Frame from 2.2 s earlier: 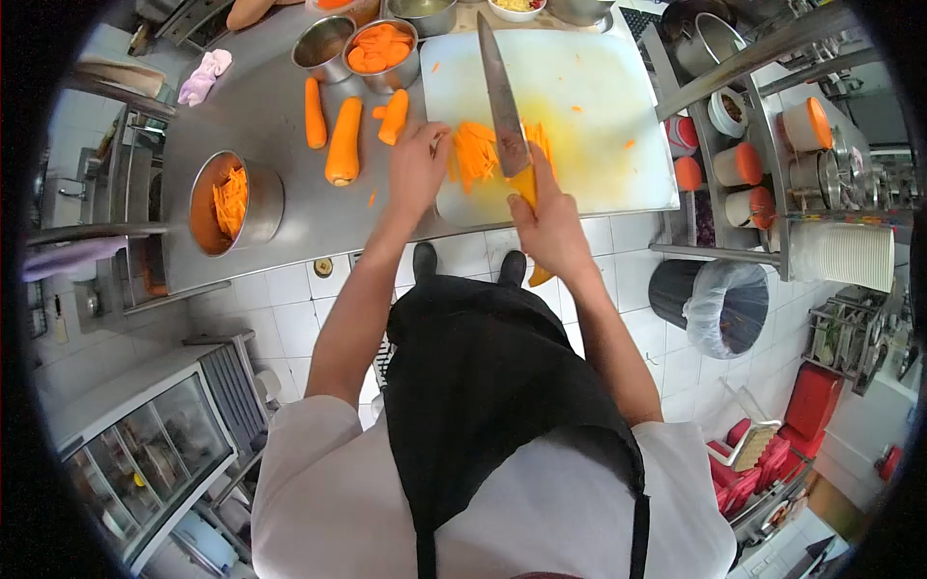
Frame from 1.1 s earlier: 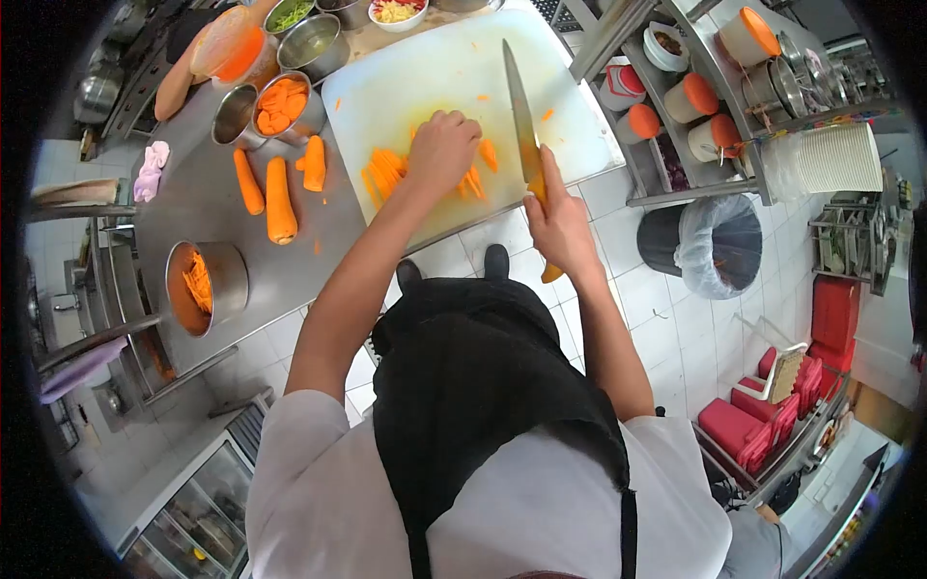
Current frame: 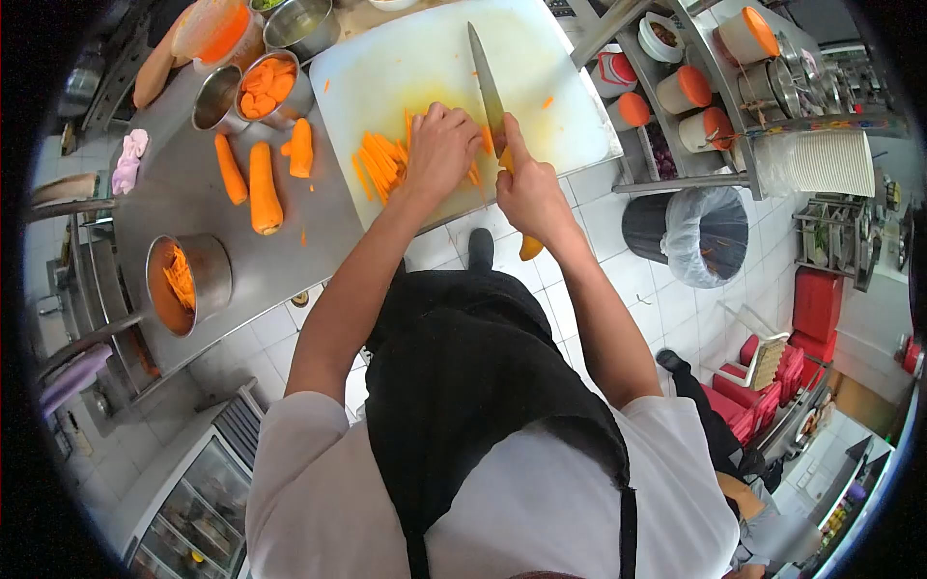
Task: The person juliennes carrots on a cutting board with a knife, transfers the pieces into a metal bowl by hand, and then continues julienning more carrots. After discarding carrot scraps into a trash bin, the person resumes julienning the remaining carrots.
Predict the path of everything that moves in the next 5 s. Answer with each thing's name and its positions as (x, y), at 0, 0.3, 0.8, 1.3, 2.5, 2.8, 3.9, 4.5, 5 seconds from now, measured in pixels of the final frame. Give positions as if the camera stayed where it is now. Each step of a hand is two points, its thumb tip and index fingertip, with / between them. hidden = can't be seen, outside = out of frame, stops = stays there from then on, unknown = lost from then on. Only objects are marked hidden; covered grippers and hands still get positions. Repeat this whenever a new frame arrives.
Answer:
chef's knife with yellow handle: (498, 133) (495, 134) (498, 138) (495, 127) (496, 136) (493, 122) (503, 130) (487, 127) (475, 138)
left hand: (477, 141)/(476, 134) (477, 140)/(475, 136) (476, 140)/(474, 136) (475, 139)/(473, 136) (476, 138)/(474, 134) (474, 139)/(473, 137) (377, 160)/(357, 150) (364, 152)/(359, 149) (364, 163)/(356, 152)
right hand: (508, 174)/(514, 115) (502, 183)/(511, 125) (507, 181)/(515, 120) (506, 167)/(513, 106) (505, 181)/(511, 118) (505, 162)/(506, 104) (512, 177)/(516, 157) (509, 164)/(505, 155) (500, 176)/(497, 166)

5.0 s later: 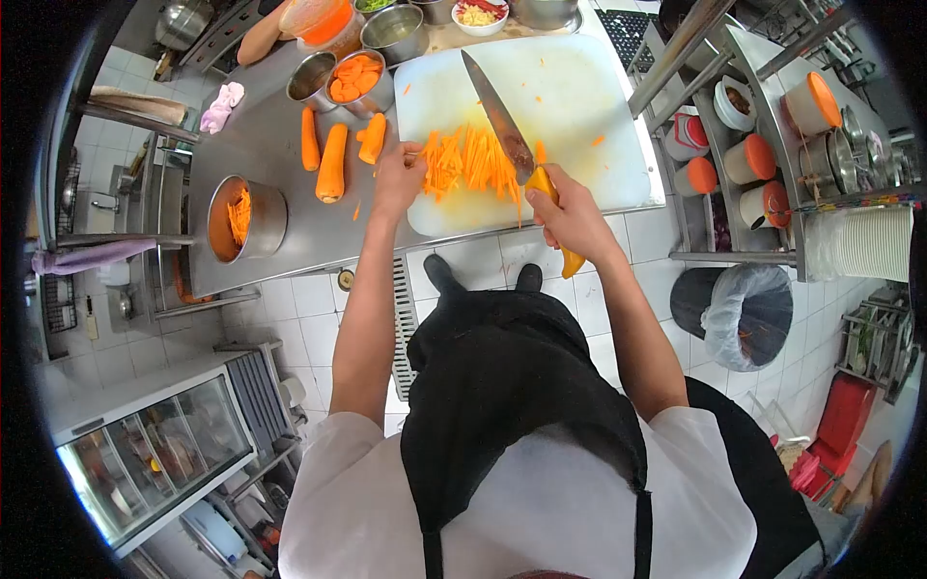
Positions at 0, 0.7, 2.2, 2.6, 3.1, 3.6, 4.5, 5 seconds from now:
chef's knife with yellow handle: (521, 159) (508, 152) (575, 109) stops
bunch of julienned carrot strips: (471, 161) (470, 154) (476, 157) (329, 144) (218, 232) (247, 208) (238, 215) (238, 225)
left hand: (423, 162)/(419, 152) (477, 158)/(479, 165) (455, 139)/(475, 130) (325, 122)/(339, 103) (212, 213)/(217, 203) (267, 230)/(255, 195) (273, 220)/(275, 204) (240, 222)/(242, 209)
right hand: (531, 194)/(534, 187) (519, 192)/(518, 182) (498, 131)/(480, 122) (384, 89)/(365, 81) (209, 194)/(212, 192) (254, 209)/(269, 191) (257, 200)/(260, 178) (262, 188)/(266, 174)

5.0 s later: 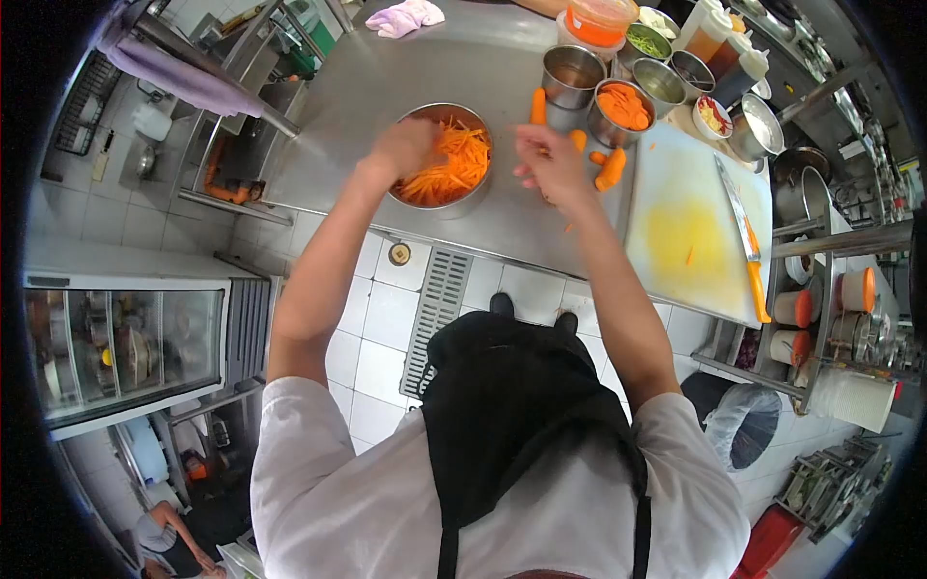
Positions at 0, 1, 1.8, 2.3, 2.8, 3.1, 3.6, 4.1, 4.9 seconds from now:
chef's knife with yellow handle: (749, 237) (738, 243) (714, 254) (711, 250) (710, 249) (722, 244) (736, 231) (728, 225) (728, 226)
left hand: (432, 156)/(435, 142) (694, 251)/(702, 243) (725, 273)/(742, 258) (721, 271)/(735, 258) (717, 269)/(732, 261) (694, 243)/(702, 230) (699, 278)/(703, 254) (684, 292)/(689, 279) (656, 301)/(662, 293)
right hand: (518, 146)/(517, 133) (750, 311)/(757, 309) (751, 332)/(763, 315) (748, 327)/(759, 310) (747, 320)/(758, 305) (752, 312)/(762, 301) (759, 298)/(768, 287) (729, 239)/(731, 226) (732, 241)/(730, 234)

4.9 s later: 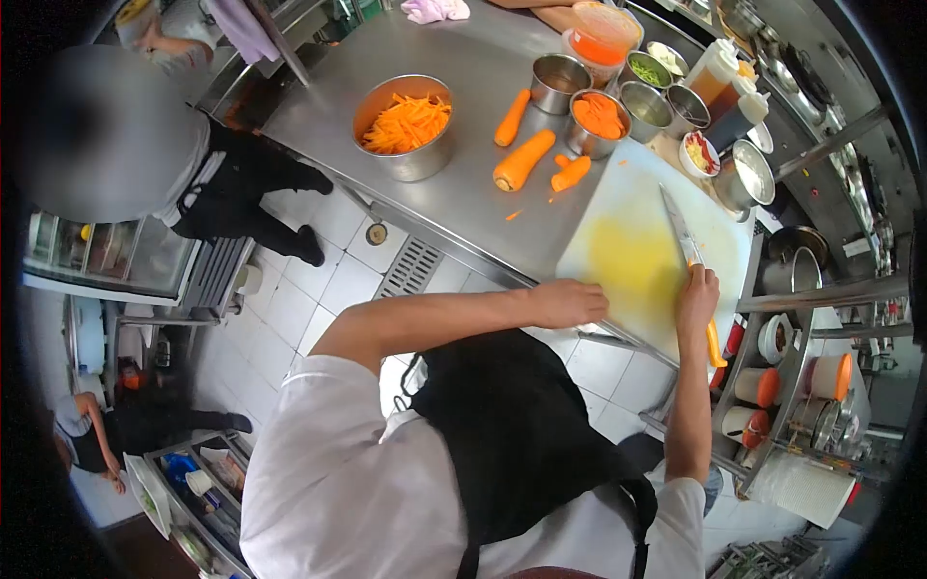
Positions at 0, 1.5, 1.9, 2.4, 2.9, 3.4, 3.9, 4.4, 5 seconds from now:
chef's knife with yellow handle: (694, 268) (701, 283) (693, 283) (655, 278) (647, 262) (647, 259) (642, 263) (641, 258) (641, 251)
short peeled carrot piece: (571, 174) (584, 186) (630, 245) stops
left hand: (588, 314)/(597, 309) (584, 191)/(581, 173) (618, 258)/(617, 240) (623, 247)/(633, 243) stops
right hand: (692, 278)/(691, 270) (698, 321)/(713, 316) (687, 317)/(701, 313) (630, 312)/(662, 291) (617, 300)/(652, 276) (619, 303)/(651, 276) (611, 305)/(647, 278) (610, 301)/(647, 273) (608, 288)/(645, 265)

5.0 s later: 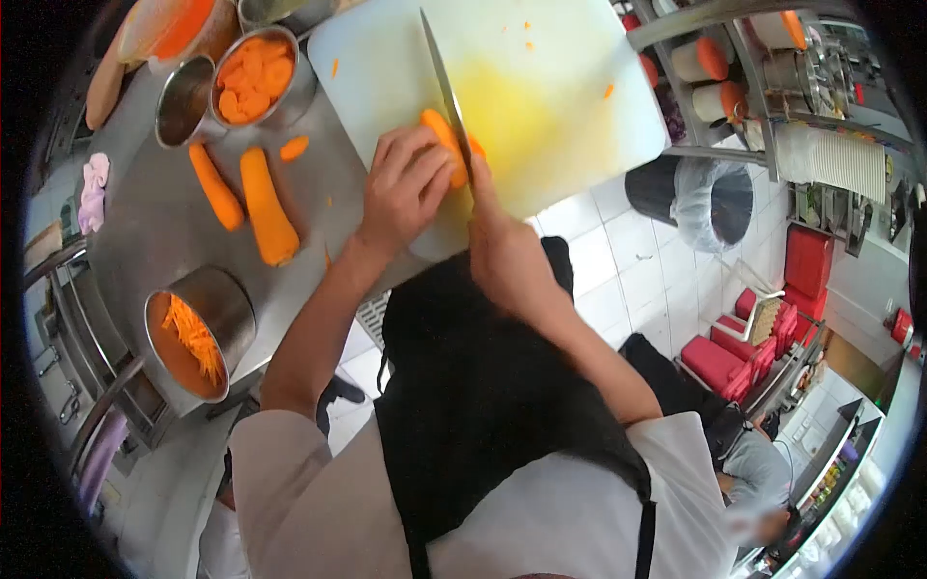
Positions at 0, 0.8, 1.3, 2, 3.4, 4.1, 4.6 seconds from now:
chef's knife with yellow handle: (463, 142) (477, 182) (473, 172) (463, 162) (471, 173) (460, 153) (473, 164)
right hand: (477, 221)/(486, 154) (482, 243)/(507, 228) (483, 242)/(501, 228) (468, 221)/(485, 209) (479, 231)/(493, 212) (464, 217)/(477, 203) (485, 222)/(502, 204)

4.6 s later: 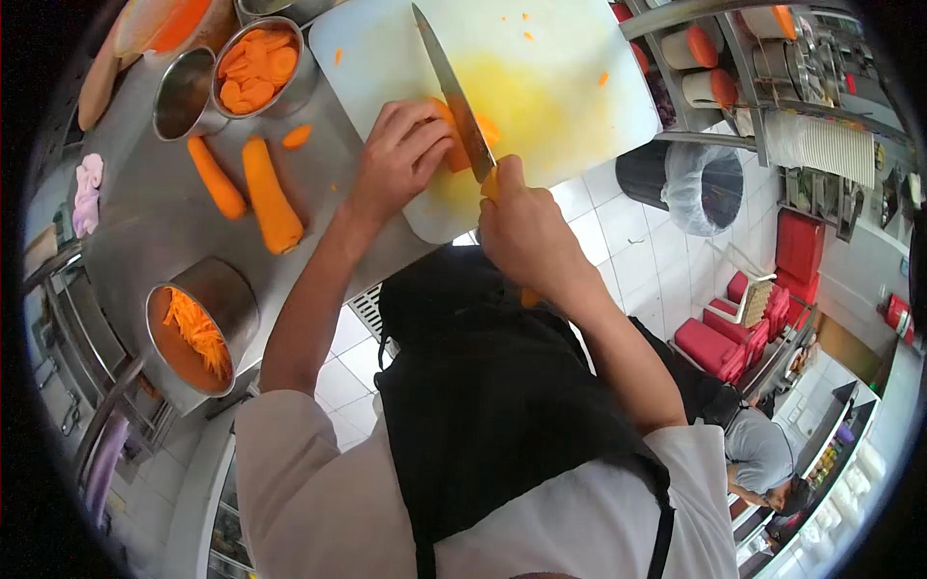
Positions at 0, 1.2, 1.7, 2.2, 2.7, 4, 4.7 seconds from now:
chef's knife with yellow handle: (477, 148) (469, 148) (456, 134) (465, 141) (473, 152) (465, 144) (456, 125)
right hand: (489, 203)/(506, 185) (478, 211)/(489, 189) (465, 192)/(477, 172) (474, 194)/(493, 179) (484, 200)/(504, 188) (479, 204)/(489, 188) (465, 186)/(482, 166)

